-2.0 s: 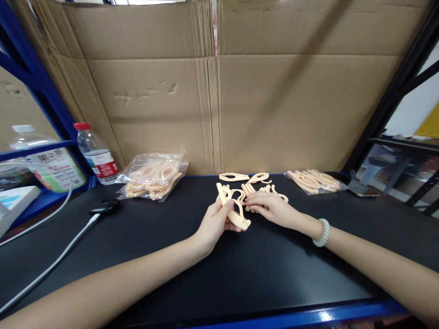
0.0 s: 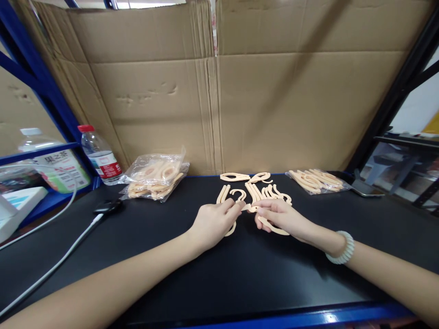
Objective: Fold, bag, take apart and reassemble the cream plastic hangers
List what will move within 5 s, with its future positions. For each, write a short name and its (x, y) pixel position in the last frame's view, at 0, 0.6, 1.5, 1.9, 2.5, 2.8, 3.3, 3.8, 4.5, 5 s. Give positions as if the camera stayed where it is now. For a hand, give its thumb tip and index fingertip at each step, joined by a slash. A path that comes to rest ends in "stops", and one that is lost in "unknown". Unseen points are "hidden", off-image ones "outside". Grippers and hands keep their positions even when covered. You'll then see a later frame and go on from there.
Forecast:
cream plastic folding hanger: (240, 213) (244, 220) (228, 217) (228, 216) (230, 220) (230, 220) (238, 224) (246, 221) (214, 200) (212, 204)
cream plastic hanger hook: hidden hidden hidden hidden hidden hidden hidden hidden (264, 216) (265, 205)
left hand: (236, 212)/(241, 205) (234, 221)/(237, 222) (227, 188)/(225, 197) (226, 189)/(223, 196) (228, 191)/(225, 197) (228, 191)/(224, 197) (233, 195)/(228, 199) (251, 227)/(251, 224) (245, 222)/(240, 224) (213, 204)/(218, 210)
right hand: (253, 209)/(251, 216) (249, 220)/(255, 232) (286, 194)/(273, 197) (279, 194)/(272, 196) (281, 198)/(272, 204) (276, 199)/(269, 204) (252, 243)/(246, 237) (253, 232)/(261, 231) (254, 230)/(257, 224) (258, 211)/(258, 211)

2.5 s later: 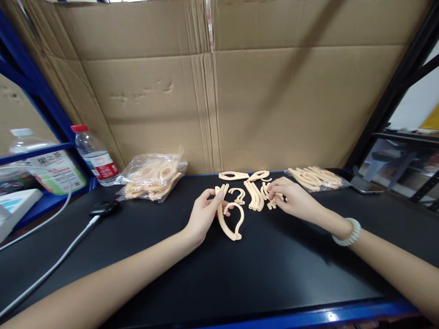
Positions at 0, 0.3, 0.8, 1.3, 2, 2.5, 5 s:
cream plastic folding hanger: (228, 220) (229, 220) (237, 224) (245, 221) (212, 200) (211, 204) hidden
cream plastic hanger hook: hidden hidden hidden hidden (263, 216) (263, 204) (235, 192)
left hand: (226, 191)/(223, 197) (226, 190)/(223, 197) (231, 195)/(226, 199) (249, 227)/(250, 223) (243, 222)/(239, 224) (211, 204)/(217, 209) (231, 219)/(233, 214)
right hand: (280, 197)/(271, 202) (275, 197)/(268, 203) (251, 243)/(245, 237) (252, 232)/(260, 230) (253, 230)/(256, 223) (256, 210)/(257, 210) (293, 149)/(282, 151)

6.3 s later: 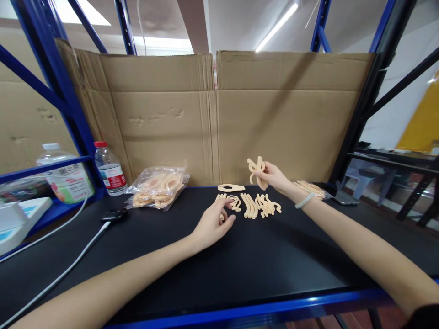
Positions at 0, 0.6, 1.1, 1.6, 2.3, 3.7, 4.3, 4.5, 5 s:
cream plastic folding hanger: (258, 173) (236, 216) (234, 217) (243, 216) (228, 234) (224, 235) (221, 227) (223, 228) (229, 227)
thin cream hanger arm extension: hidden hidden hidden (265, 195) (260, 205) (269, 198) (271, 196) (269, 200) hidden
left hand: (231, 216)/(234, 204) (237, 216)/(237, 216) (228, 207)/(227, 211) (240, 222)/(235, 221) (239, 218)/(240, 228) (240, 213)/(237, 227) (231, 210)/(234, 207) stops
right hand: (252, 171)/(254, 171) (241, 216)/(237, 210) (249, 211)/(252, 210) (248, 207)/(253, 206) (242, 217)/(240, 217) (259, 197)/(253, 203) (278, 198)/(269, 193) (277, 199)/(268, 196) (240, 249)/(232, 241)

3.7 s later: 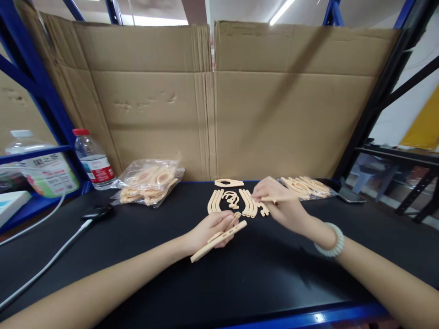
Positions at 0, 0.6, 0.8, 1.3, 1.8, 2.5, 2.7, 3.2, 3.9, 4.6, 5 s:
cream plastic folding hanger: (219, 239) (217, 229) (218, 229) (225, 229) (231, 222) (227, 214) (222, 209) (222, 208) (222, 208) (225, 214) (225, 218)
curved cream hanger arm: hidden hidden hidden hidden hidden (261, 199) (261, 194) (244, 204) (241, 200) hidden hidden
left hand: (238, 214)/(235, 230) (228, 209)/(231, 206) (228, 208)/(231, 205) (225, 208)/(232, 205) (238, 211)/(238, 217) (227, 202)/(228, 216) (222, 198)/(223, 210) (221, 197)/(222, 210) (222, 197)/(223, 209) (229, 203)/(228, 208) (228, 203)/(230, 206)
right hand: (261, 197)/(253, 204) (280, 195)/(269, 190) (279, 197)/(269, 193) (237, 257)/(228, 247) (240, 237)/(238, 235) (249, 219)/(246, 230) (251, 209)/(247, 214) (246, 209)/(240, 212) (241, 213)/(235, 214) (243, 217)/(230, 212) (239, 230)/(232, 231)

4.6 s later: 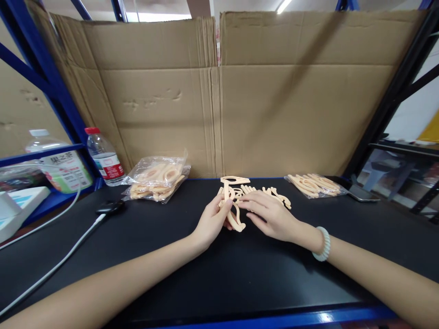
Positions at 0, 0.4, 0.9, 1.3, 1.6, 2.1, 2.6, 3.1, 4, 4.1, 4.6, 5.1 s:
cream plastic folding hanger: (233, 210) (233, 214) (236, 217) (238, 216) (235, 215) (235, 222) (233, 225) (227, 234) (234, 218) (236, 217) (235, 221) (243, 211)
left hand: (236, 199)/(235, 204) (236, 199)/(237, 202) (237, 204)/(239, 209) (235, 207)/(240, 202) (236, 212)/(240, 208) (240, 218)/(235, 225) (240, 217)/(233, 223) (238, 213)/(234, 226) (230, 194)/(228, 202) (230, 195)/(227, 201) (230, 195)/(227, 201) (238, 213)/(244, 200)
right hand: (251, 214)/(237, 208) (247, 226)/(239, 227) (249, 209)/(239, 203) (250, 202)/(246, 204) (247, 209)/(243, 218) (246, 220)/(250, 231) (247, 218)/(257, 230) (249, 224)/(255, 235) (284, 194)/(268, 193) (271, 195)/(257, 189) (248, 238)/(243, 229) (251, 219)/(253, 219)

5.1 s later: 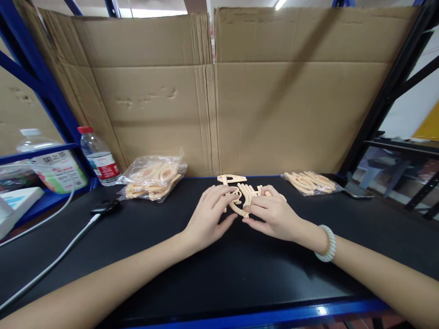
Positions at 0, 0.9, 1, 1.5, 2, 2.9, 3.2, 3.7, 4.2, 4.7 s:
cream plastic folding hanger: (238, 209) (232, 219) (209, 204) (207, 200) (209, 204) hidden hidden hidden hidden hidden
cream plastic hanger hook: hidden hidden (253, 217) (257, 199) (253, 187) (229, 190) (233, 193) stops
left hand: (233, 211)/(238, 198) (239, 226)/(235, 230) (238, 227)/(235, 232) (209, 206)/(211, 208) (220, 215)/(223, 199) (221, 210)/(222, 205) stops
right hand: (245, 216)/(248, 217) (242, 232)/(244, 231) (242, 226)/(243, 228) (249, 201)/(247, 202) (249, 199)/(246, 198) (230, 198)/(228, 200) (234, 209)/(227, 195) (236, 204)/(235, 202) (235, 199)/(231, 192) (265, 212)/(257, 188)

